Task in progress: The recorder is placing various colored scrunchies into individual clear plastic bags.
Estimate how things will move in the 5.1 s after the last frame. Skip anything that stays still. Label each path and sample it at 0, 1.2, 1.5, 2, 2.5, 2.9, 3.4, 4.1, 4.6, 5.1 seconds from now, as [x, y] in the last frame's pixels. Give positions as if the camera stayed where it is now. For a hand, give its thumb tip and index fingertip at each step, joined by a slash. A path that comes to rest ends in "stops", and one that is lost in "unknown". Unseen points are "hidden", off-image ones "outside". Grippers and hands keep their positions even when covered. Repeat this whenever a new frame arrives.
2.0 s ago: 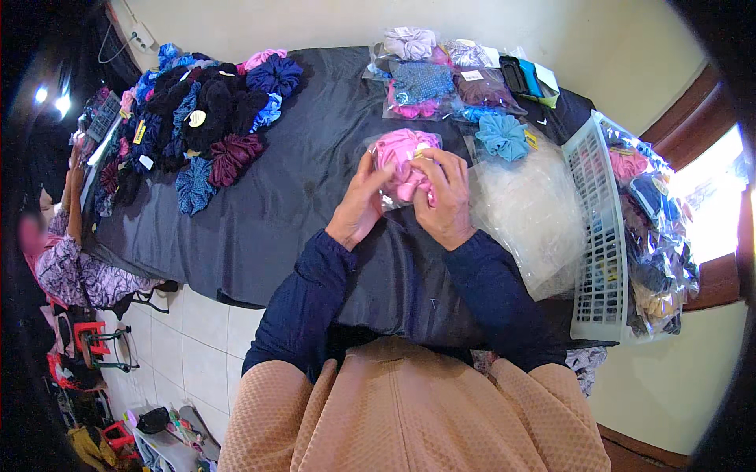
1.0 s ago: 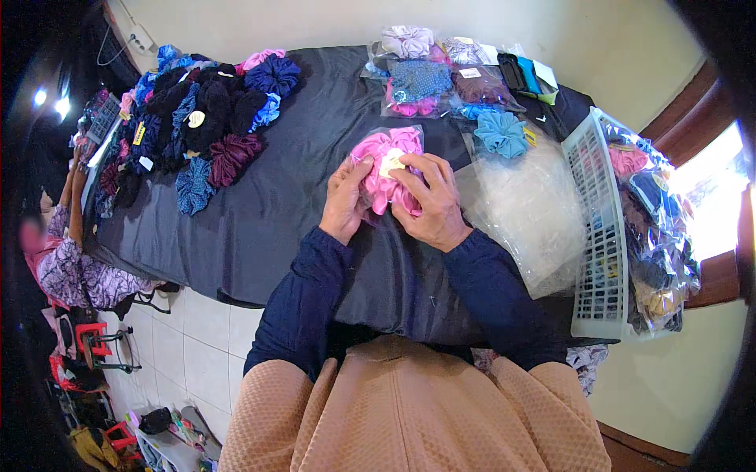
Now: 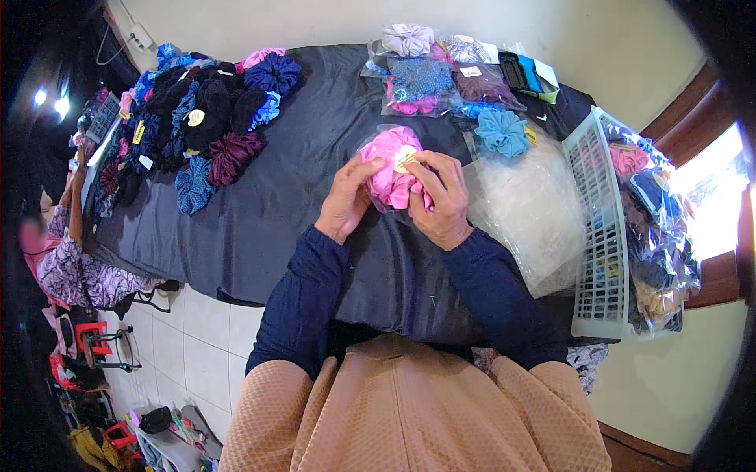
pink satin scrunchie with tag: [392, 166] [398, 166] [393, 166] [394, 166] [388, 166] [386, 161] [382, 166] [395, 164] [361, 152] [372, 155]
clear plastic bag: [391, 165] [396, 165] [392, 163] [391, 166] [383, 165] [381, 162] [381, 170] [389, 169] [359, 160] [372, 159]
left hand: [372, 158]/[384, 150] [389, 167]/[389, 148] [374, 160]/[382, 149] [366, 153]/[380, 149] [371, 156]/[386, 149] [378, 159]/[385, 143] [339, 140]/[359, 126] [363, 148]/[391, 142] [316, 140]/[346, 127] [353, 150]/[368, 139]
right hand: [417, 185]/[412, 164] [413, 189]/[414, 167] [406, 193]/[406, 163] [423, 182]/[418, 165] [413, 190]/[410, 172] [406, 189]/[405, 162] [413, 184]/[413, 173] [419, 185]/[422, 174] [401, 193]/[400, 170] [389, 211]/[381, 192]

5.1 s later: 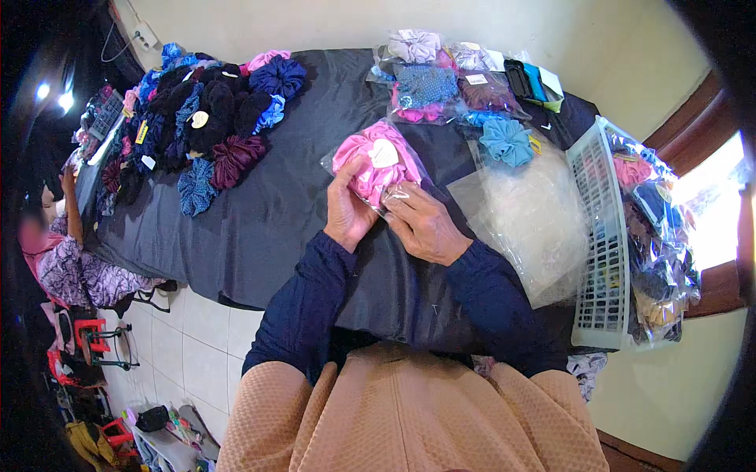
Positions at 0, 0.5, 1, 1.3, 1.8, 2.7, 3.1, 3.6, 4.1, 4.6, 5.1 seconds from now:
pink satin scrunchie with tag: [377, 162] [382, 161] [365, 154] [381, 161] [381, 161] [369, 146] [421, 184] [412, 169] [414, 195] [406, 188] [391, 190]
clear plastic bag: [377, 166] [383, 167] [365, 160] [381, 168] [381, 168] [382, 147] [424, 181] [413, 164] [416, 183] [409, 177] [397, 177]
left hand: [359, 157]/[373, 146] [376, 167]/[385, 158] [357, 156]/[366, 148] [381, 168]/[387, 159] [378, 168]/[384, 158] [299, 152]/[355, 132] [397, 174]/[404, 162] [364, 157]/[384, 151] [384, 172]/[390, 165] [375, 164]/[383, 155] [375, 165]/[382, 156]
right hand: [393, 218]/[385, 199] [393, 214]/[389, 196] [401, 203]/[397, 185] [407, 200]/[406, 186] [407, 200]/[404, 186] [428, 178]/[428, 171] [474, 158]/[470, 151] [463, 161]/[455, 158] [460, 165]/[452, 163] [459, 159]/[458, 147] [395, 165]/[401, 152]

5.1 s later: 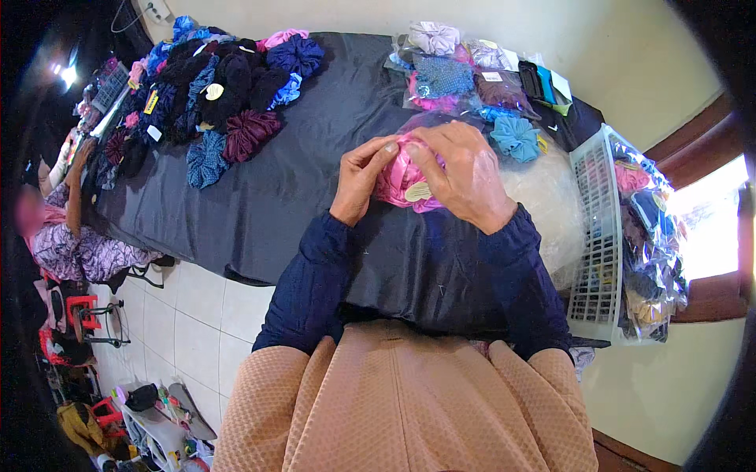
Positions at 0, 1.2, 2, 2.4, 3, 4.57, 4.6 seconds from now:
pink satin scrunchie with tag: [409, 173] [409, 205] [412, 181] [414, 186] stops
clear plastic bag: [415, 162] [423, 189] [413, 166] [416, 170] [415, 175] stops
left hand: [393, 149]/[400, 140] [396, 167]/[405, 161] [377, 154]/[386, 153] [388, 158]/[392, 152] stops
right hand: [418, 150]/[423, 138] [404, 204]/[410, 181] [470, 159]/[461, 149] [456, 164]/[451, 163] stops

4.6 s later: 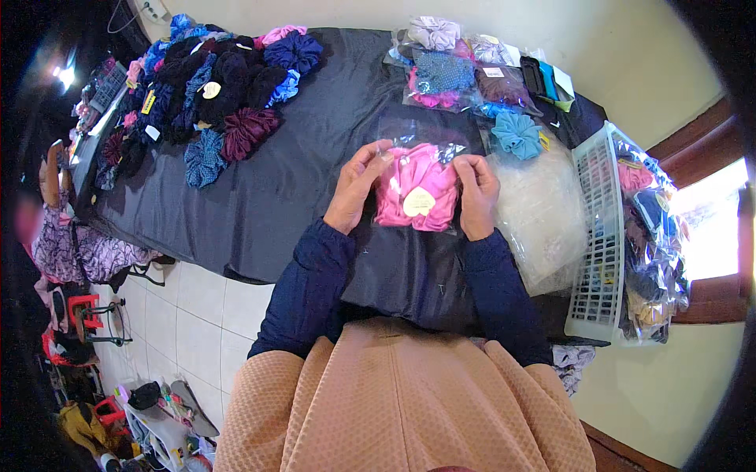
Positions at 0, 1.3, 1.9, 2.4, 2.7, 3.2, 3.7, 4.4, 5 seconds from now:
pink satin scrunchie with tag: [417, 186] [411, 156] [412, 161] [417, 165] [420, 168] [424, 165] [427, 158] [414, 175] [408, 159]
clear plastic bag: [417, 176] [413, 155] [414, 159] [420, 162] [422, 165] [415, 155] [392, 142] [390, 126] [378, 127]
left hand: [388, 156]/[393, 149] [395, 168]/[394, 143] [404, 171]/[398, 147] [410, 176]/[404, 151] [415, 179]/[407, 152] [392, 158]/[394, 149] [358, 142]/[368, 139] [340, 166]/[365, 113] [397, 152]/[372, 126]
right hand: [456, 162]/[452, 165] [452, 163]/[454, 146] [425, 185]/[424, 166] [428, 181]/[428, 159] [425, 183]/[426, 160] [433, 175]/[435, 153] [445, 176]/[450, 152] [426, 184]/[427, 165] [425, 191]/[426, 164]

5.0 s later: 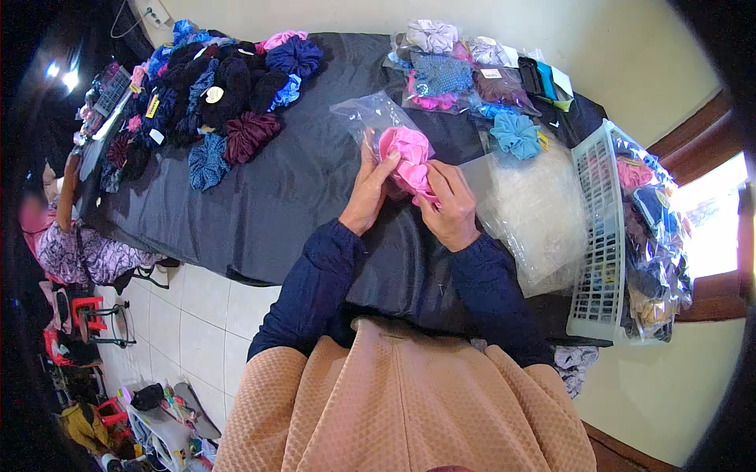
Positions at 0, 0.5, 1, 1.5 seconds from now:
pink satin scrunchie with tag: [408, 160] [425, 157] [418, 153] [404, 152]
clear plastic bag: [378, 130] [401, 119] [397, 132] [394, 143]
left hand: [396, 153]/[372, 129] [387, 148]/[405, 141] [405, 159]/[429, 159] [381, 146]/[411, 147]
right hand: [425, 192]/[425, 165] [436, 183]/[441, 159] [436, 186]/[433, 163] [425, 186]/[421, 161]

